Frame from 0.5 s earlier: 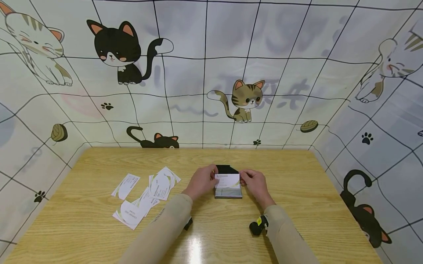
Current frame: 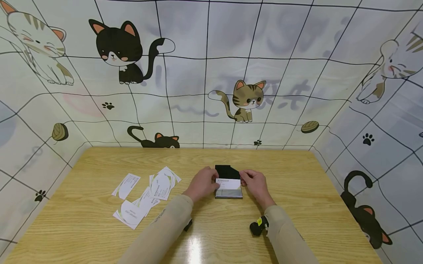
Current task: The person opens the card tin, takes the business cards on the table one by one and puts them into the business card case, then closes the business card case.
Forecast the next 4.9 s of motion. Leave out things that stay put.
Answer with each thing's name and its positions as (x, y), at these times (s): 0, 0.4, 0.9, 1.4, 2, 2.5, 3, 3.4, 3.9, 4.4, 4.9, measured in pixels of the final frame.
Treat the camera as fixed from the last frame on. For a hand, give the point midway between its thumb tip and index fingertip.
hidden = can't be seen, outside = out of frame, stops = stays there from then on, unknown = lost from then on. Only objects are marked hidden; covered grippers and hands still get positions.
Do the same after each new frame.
white business card: (161, 187) (161, 187) (161, 187) (161, 187) (161, 187) (161, 187) (161, 187) (164, 188) (163, 188) (162, 191) (171, 190)
left hand: (221, 183) (221, 185) (222, 187) (222, 186) (209, 179) (178, 176) (169, 184) (169, 186) (167, 183) (166, 178) (177, 175)

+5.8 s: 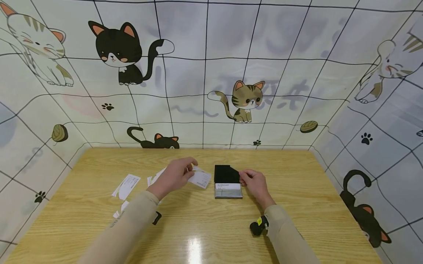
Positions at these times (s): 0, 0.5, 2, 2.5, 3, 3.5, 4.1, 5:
white business card: (199, 177) (214, 177) (228, 181) (228, 182) (228, 185) stops
left hand: (198, 170) (212, 170) (221, 177) (221, 180) (220, 185) (221, 187) (221, 187) (192, 180)

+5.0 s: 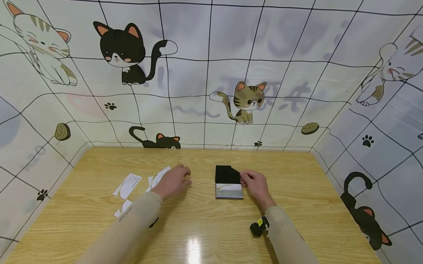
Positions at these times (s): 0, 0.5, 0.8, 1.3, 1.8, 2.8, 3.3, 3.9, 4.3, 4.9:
white business card: (151, 182) (151, 182) (160, 190) (160, 190) (159, 190) (172, 186) (194, 185) (212, 180) (219, 182) (224, 179)
left hand: (193, 180) (168, 178) (165, 180) (164, 181) (164, 181) (174, 174) (191, 176) (207, 173) (215, 175) (220, 174)

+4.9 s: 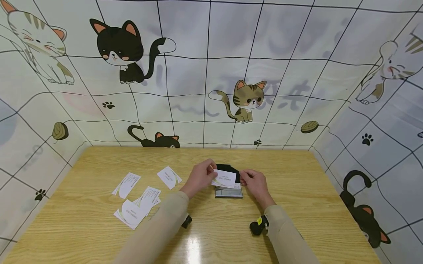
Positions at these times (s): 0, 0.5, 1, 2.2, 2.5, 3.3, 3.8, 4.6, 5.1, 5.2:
white business card: (224, 179) (228, 181) (229, 182) (229, 186) stops
left hand: (219, 173) (221, 177) (222, 177) (222, 185) (223, 186) (224, 189) (224, 189) (183, 171) (173, 173) (173, 174)

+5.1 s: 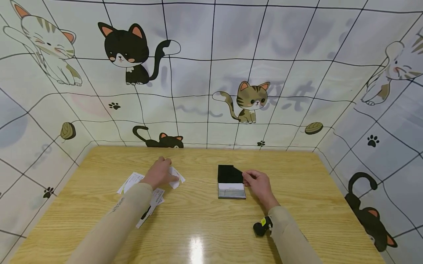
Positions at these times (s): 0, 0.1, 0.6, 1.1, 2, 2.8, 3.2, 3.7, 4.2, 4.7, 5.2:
white business card: (174, 177) (174, 177) (175, 177) (175, 177) (184, 178) (210, 178) (219, 178) (228, 180) (231, 181) (231, 183) (232, 185)
left hand: (177, 173) (176, 174) (176, 176) (176, 173) (185, 166) (206, 169) (215, 171) (223, 174) (226, 176) (226, 179) (226, 183)

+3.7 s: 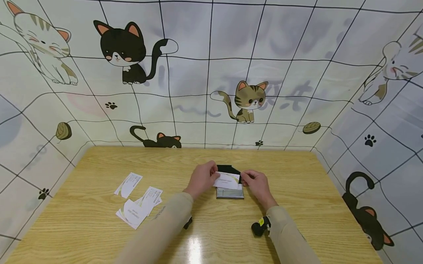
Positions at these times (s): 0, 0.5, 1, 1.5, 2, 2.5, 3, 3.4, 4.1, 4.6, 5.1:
left hand: (221, 174) (224, 176) (224, 179) (225, 183) (225, 186) (226, 185) (212, 182) (188, 179) (143, 177) (137, 185) (137, 186)

